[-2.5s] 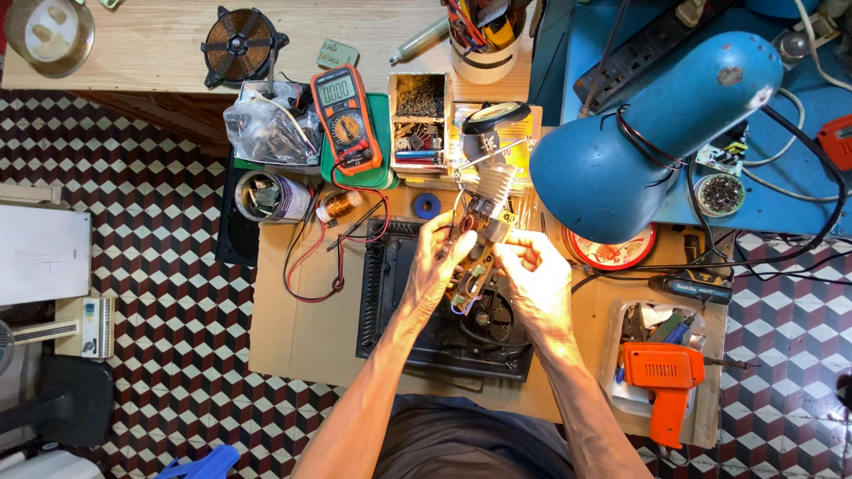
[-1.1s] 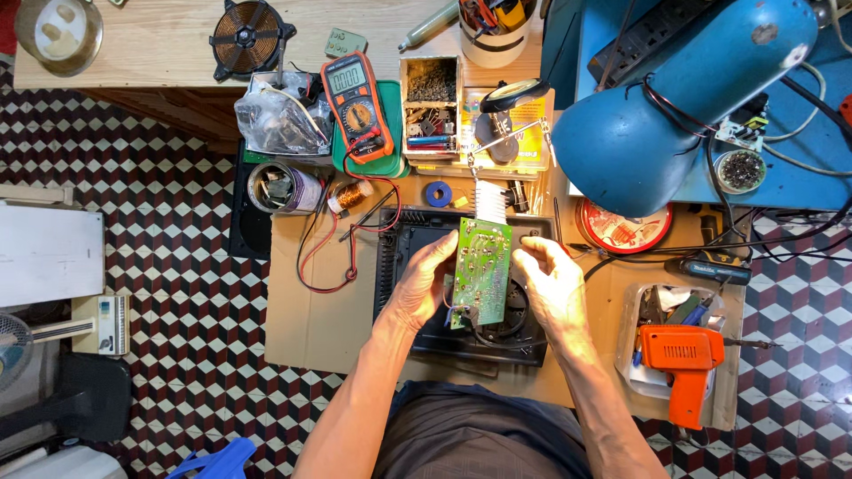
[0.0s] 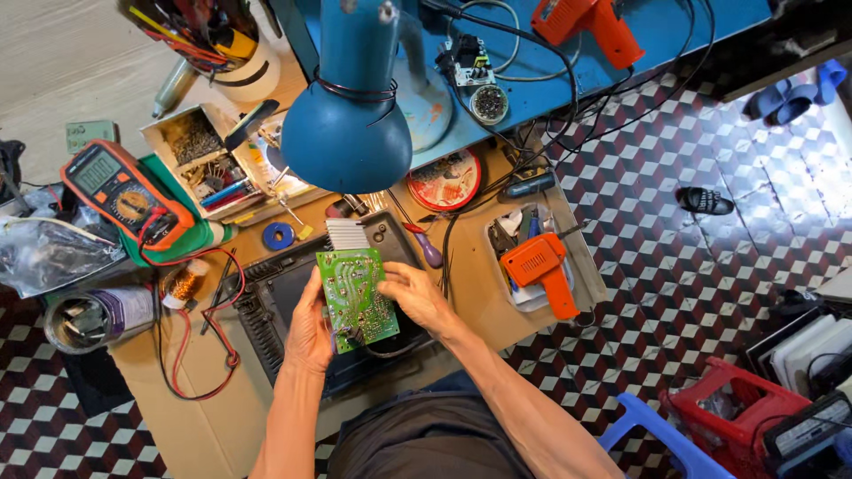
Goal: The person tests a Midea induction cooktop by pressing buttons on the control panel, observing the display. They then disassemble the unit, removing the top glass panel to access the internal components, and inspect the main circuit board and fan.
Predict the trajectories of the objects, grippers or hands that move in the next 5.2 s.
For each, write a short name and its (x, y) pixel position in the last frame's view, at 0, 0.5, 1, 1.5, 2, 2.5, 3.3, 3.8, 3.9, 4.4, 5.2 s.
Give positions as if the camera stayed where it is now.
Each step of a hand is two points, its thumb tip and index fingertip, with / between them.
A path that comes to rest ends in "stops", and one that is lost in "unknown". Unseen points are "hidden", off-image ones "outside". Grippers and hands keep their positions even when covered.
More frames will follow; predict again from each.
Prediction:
green circuit board with heatsink: (357, 295) (350, 299) (349, 283) (336, 271) (344, 262) (343, 256) (335, 318) (335, 318) (335, 318) (335, 318) (321, 334)
orange soldering gun: (537, 263) (537, 256) (527, 245) (524, 245) (522, 232) (530, 216) (510, 249) (523, 252) (534, 257) (527, 398) (561, 162)
left hand: (315, 272)/(335, 265) (310, 284)/(328, 276) (314, 266)/(336, 261) (323, 244)/(309, 232) (312, 236)/(305, 233) (326, 261)/(309, 255) (518, 327)/(526, 320) (463, 352)/(475, 342) (458, 345)/(472, 338) (492, 379)/(535, 364) (331, 366)/(343, 345)
right hand: (382, 286)/(377, 268) (549, 284)/(568, 265) (539, 277)/(558, 249) (543, 252)/(561, 230) (549, 262)/(560, 240) (561, 273)/(574, 252) (530, 288)/(540, 263) (536, 285)/(553, 251) (549, 291)/(565, 257) (542, 403)/(548, 360) (515, 182)/(520, 181)

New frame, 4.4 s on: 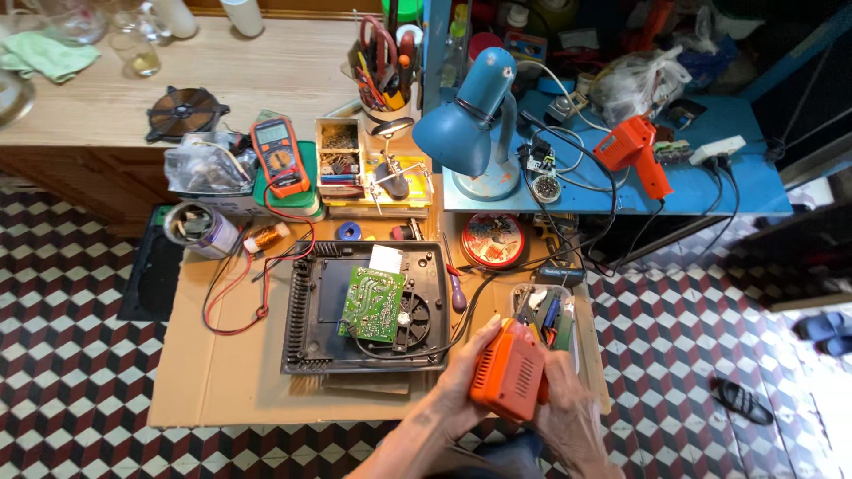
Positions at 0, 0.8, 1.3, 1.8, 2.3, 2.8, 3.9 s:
green circuit board with heatsink: (374, 302) (364, 299) (369, 294) (365, 296) (367, 302) (351, 276) (351, 276)
orange soldering gun: (510, 373) (589, 230) (575, 226) (569, 225) (563, 222) (479, 275) (456, 288)
left hand: (492, 317)/(526, 332) (364, 315)/(374, 316) (345, 282)/(339, 287) (339, 278)/(331, 282) (344, 279)/(345, 286) (436, 263)/(445, 261) (455, 291)/(456, 280)
right hand: (520, 385)/(536, 342) (551, 231)/(555, 236) (545, 222)/(554, 222) (539, 223)/(545, 228) (551, 220)/(565, 215) (477, 284)/(489, 263) (460, 316)/(473, 305)

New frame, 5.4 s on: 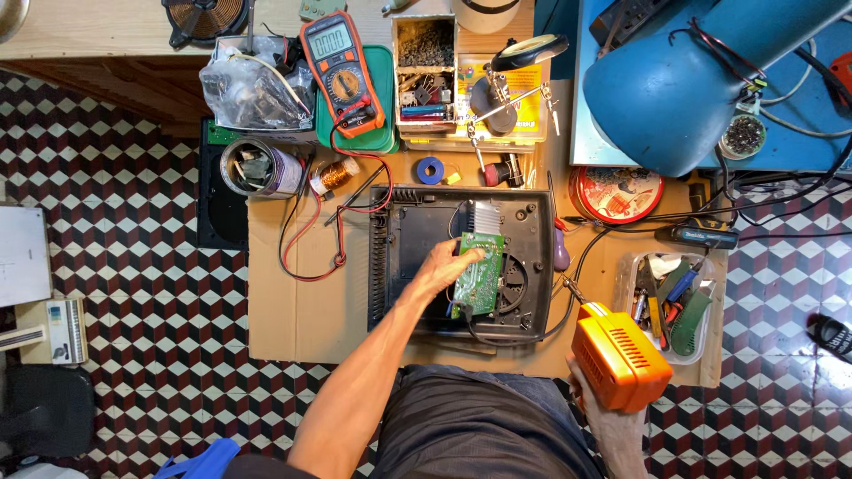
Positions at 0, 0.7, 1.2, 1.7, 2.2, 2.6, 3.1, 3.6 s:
green circuit board with heatsink: (478, 271) (555, 307) (574, 312) (577, 318) (571, 325) stops
orange soldering gun: (619, 361) (697, 366) (712, 361) (726, 380) (690, 402) (696, 405) (692, 405) (681, 410)
left hand: (481, 255)/(481, 250) (519, 259)/(547, 272) (530, 261)/(557, 271) (531, 263)/(564, 270) (526, 269)/(546, 274) (528, 269)/(547, 274) (517, 257)/(544, 262) (516, 260)/(549, 266)
right hand: (571, 359)/(597, 330) (621, 348)/(626, 336) (635, 353)/(632, 339) (647, 356)/(650, 339) (657, 369)/(672, 349) (658, 372)/(675, 349) (655, 377)/(673, 353) (667, 380)/(676, 350)

